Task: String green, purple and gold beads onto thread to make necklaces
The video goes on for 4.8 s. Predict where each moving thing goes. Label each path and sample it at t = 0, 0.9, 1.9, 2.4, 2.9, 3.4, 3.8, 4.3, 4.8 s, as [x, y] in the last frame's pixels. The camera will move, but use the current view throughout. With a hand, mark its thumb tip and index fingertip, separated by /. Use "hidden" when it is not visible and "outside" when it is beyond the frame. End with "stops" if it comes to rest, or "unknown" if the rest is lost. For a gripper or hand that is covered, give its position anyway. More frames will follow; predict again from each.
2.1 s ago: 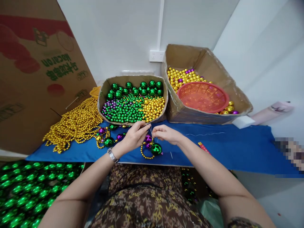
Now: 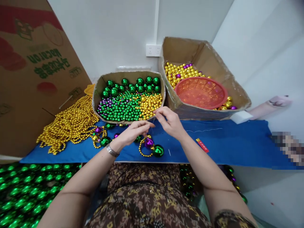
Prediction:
green, purple and gold bead necklace: [149, 142] [147, 141] [150, 136] [149, 138] [152, 138] [160, 138] [155, 134] [156, 137] [155, 138]
pink thread snips: [194, 153] [194, 153] [194, 153] [194, 153] [194, 153] [194, 153] [194, 153] [185, 143] [160, 133]
left hand: [150, 125]/[153, 127] [147, 122]/[147, 126] [138, 124]/[136, 130] [140, 129]/[138, 134] [153, 125]/[154, 124] [159, 136]/[161, 129] [158, 137]/[159, 127] [158, 141]/[159, 127] [157, 141]/[159, 125]
right hand: [157, 114]/[154, 116] [145, 134]/[144, 129] [173, 120]/[172, 124] [165, 122]/[167, 127] [155, 121]/[153, 126] [167, 106]/[165, 113] [182, 122]/[181, 123] [185, 143]/[182, 144] [163, 134]/[161, 136]

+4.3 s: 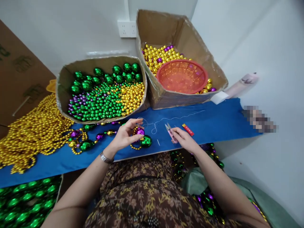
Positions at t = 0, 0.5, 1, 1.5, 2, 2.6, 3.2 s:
green, purple and gold bead necklace: [141, 133] [139, 134] [140, 134] [127, 124] [139, 131] [142, 134] [142, 135]
pink thread snips: [171, 133] [144, 128] [143, 128] [160, 131] [169, 135] stops
red lighter: [188, 130] [188, 130] [188, 130] [188, 130] [182, 127] [146, 125] [146, 124]
left hand: [143, 136]/[143, 121] [142, 137]/[142, 119] [143, 138]/[144, 119] [131, 125]/[127, 106] [140, 133]/[140, 113] [143, 138]/[144, 117] [143, 138]/[144, 117]
right hand: [172, 132]/[169, 133] [147, 128]/[146, 131] [145, 128]/[144, 131] [161, 131]/[162, 129] [181, 127]/[181, 125] [145, 125]/[149, 131] [145, 125]/[149, 129]

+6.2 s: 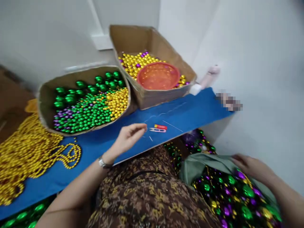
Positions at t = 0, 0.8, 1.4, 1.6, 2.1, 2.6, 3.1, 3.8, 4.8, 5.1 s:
long gold bead strand: [29, 155] [29, 155] [29, 155] [29, 155] [29, 155] [16, 157] outside outside [0, 156] outside
white thread: [164, 113] [164, 113] [164, 113] [164, 113] [164, 113] [146, 119] [139, 119] [143, 118] stops
left hand: [144, 131]/[146, 127] [129, 155]/[132, 153] [127, 141]/[130, 142] [122, 144]/[124, 145] [91, 139]/[95, 133] [89, 139]/[91, 136] [118, 138]/[118, 141] [120, 138]/[121, 140] stops
right hand: [230, 155]/[231, 162] [129, 132]/[131, 130] [153, 157]/[155, 159] [154, 144]/[154, 144] [140, 138]/[142, 137] [141, 137]/[142, 136] [126, 148]/[126, 149] [125, 136]/[123, 138] [127, 143]/[119, 140] [126, 139]/[124, 140]

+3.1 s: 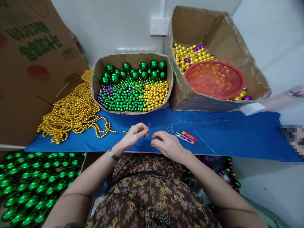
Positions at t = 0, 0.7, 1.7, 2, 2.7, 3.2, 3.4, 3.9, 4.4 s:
white thread: [188, 122] [188, 122] [188, 123] [188, 124] [189, 123] [189, 124] [189, 124] [190, 124] [208, 123]
left hand: [149, 130]/[147, 132] [151, 131]/[150, 133] [150, 132]/[150, 135] [150, 132]/[148, 135] [151, 133]/[151, 135] [152, 131]/[151, 135] [152, 131]/[151, 136] [145, 133]/[146, 125] [141, 139]/[142, 136]
right hand: [153, 144]/[152, 144] [155, 130]/[151, 131] [152, 137]/[146, 131] [154, 134]/[152, 134] [152, 133]/[150, 132] [154, 129]/[152, 131] [160, 122]/[160, 125] [151, 133]/[147, 128] [171, 127]/[177, 129]

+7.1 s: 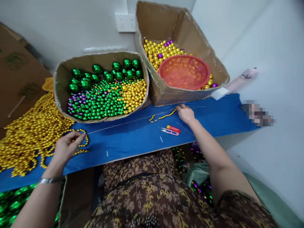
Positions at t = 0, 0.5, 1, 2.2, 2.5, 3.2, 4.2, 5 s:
pink thread snips: [170, 132] [170, 132] [159, 128] [151, 123] [157, 127] [179, 140] [173, 137] [174, 140]
long gold bead strand: [32, 136] [45, 132] [30, 141] [42, 135] stops
short gold bead strand: [163, 117] [178, 118] stops
white thread: [143, 118] [151, 121] [148, 123] [165, 117] [191, 109] [187, 110] stops
left hand: [86, 136]/[83, 140] [98, 134]/[95, 137] [97, 134]/[94, 139] [122, 126]/[122, 124] [142, 127]/[150, 133] [158, 136]/[158, 138] [153, 136]/[152, 138] [151, 130]/[149, 131]
right hand: [177, 111]/[175, 108] [173, 129]/[174, 125] [162, 128]/[159, 126] [150, 124]/[148, 123] [144, 134]/[140, 133] [171, 142]/[169, 136] [162, 138]/[160, 133] [165, 142]/[165, 141]

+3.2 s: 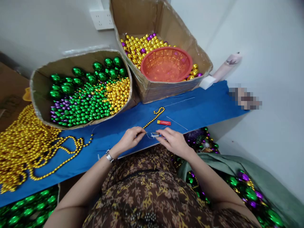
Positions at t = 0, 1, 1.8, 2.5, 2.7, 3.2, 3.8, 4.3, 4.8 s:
pink thread snips: [156, 135] [149, 133] [155, 136] [172, 129] [171, 126] stops
long beading needle: [177, 124] [177, 124] [177, 124] [177, 124] [173, 120] [175, 114] [170, 135] [167, 135] [164, 138]
left hand: [145, 133]/[146, 135] [141, 134]/[141, 136] [137, 128]/[137, 130] [141, 126]/[140, 126] [142, 125]/[141, 125] [144, 125]/[144, 125] [146, 128]/[146, 127] stops
right hand: [158, 137]/[157, 132] [150, 134]/[148, 130] [156, 138]/[155, 137] [168, 132]/[167, 127] [174, 126]/[173, 123] [172, 122]/[171, 120] [156, 130]/[156, 127] [155, 131]/[153, 129] [154, 133]/[151, 131]

